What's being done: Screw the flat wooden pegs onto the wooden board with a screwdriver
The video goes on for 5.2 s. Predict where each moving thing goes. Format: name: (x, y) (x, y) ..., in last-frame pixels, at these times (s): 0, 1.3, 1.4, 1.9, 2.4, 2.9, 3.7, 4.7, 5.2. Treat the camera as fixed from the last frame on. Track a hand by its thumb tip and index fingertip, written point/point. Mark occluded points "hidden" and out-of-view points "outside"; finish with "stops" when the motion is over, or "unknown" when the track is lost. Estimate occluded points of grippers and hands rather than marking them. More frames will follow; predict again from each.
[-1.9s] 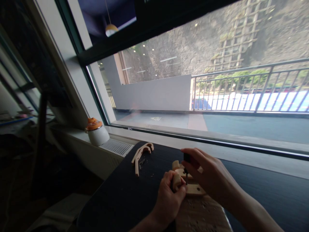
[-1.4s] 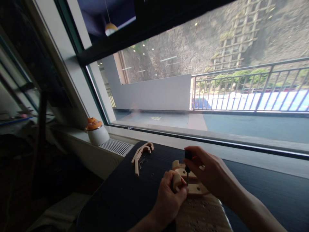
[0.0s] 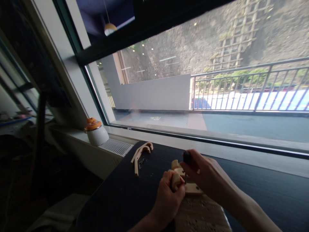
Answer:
right hand: (183, 162)/(183, 158) (185, 162)/(175, 152) (186, 162)/(177, 150) (182, 162)/(179, 155) (184, 163)/(181, 156) (186, 162)/(179, 154) (187, 162)/(177, 150) (184, 161)/(179, 153) (184, 164)/(176, 155)

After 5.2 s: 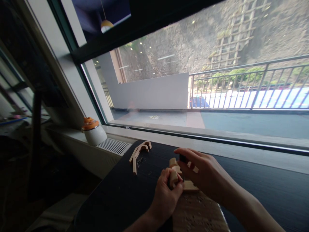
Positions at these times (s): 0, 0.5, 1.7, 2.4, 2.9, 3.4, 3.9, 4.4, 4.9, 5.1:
black-handled screwdriver: (183, 161) (183, 161) (188, 162) (182, 167) hidden hidden hidden (183, 167) stops
left hand: (180, 183)/(178, 182) (179, 185)/(179, 182) (180, 189)/(179, 169) (180, 186)/(180, 173) (181, 185)/(182, 174) (180, 184)/(181, 176) stops
right hand: (181, 161)/(173, 153) (182, 158)/(176, 148) (188, 160)/(184, 156) (188, 168)/(188, 175) (178, 169)/(179, 171) (183, 168)/(181, 170) (184, 169)/(179, 168) (185, 166)/(180, 166) (189, 170)/(179, 165) (188, 168)/(183, 169)

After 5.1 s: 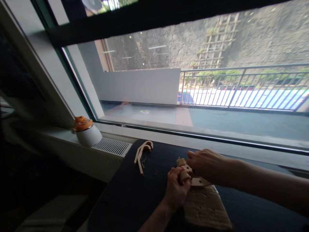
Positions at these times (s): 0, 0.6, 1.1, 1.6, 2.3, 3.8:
right hand: (199, 170)/(194, 170) (195, 168)/(196, 167) (199, 169)/(201, 170) (195, 171)/(194, 170) (195, 168)/(198, 168) (198, 171)/(195, 171)

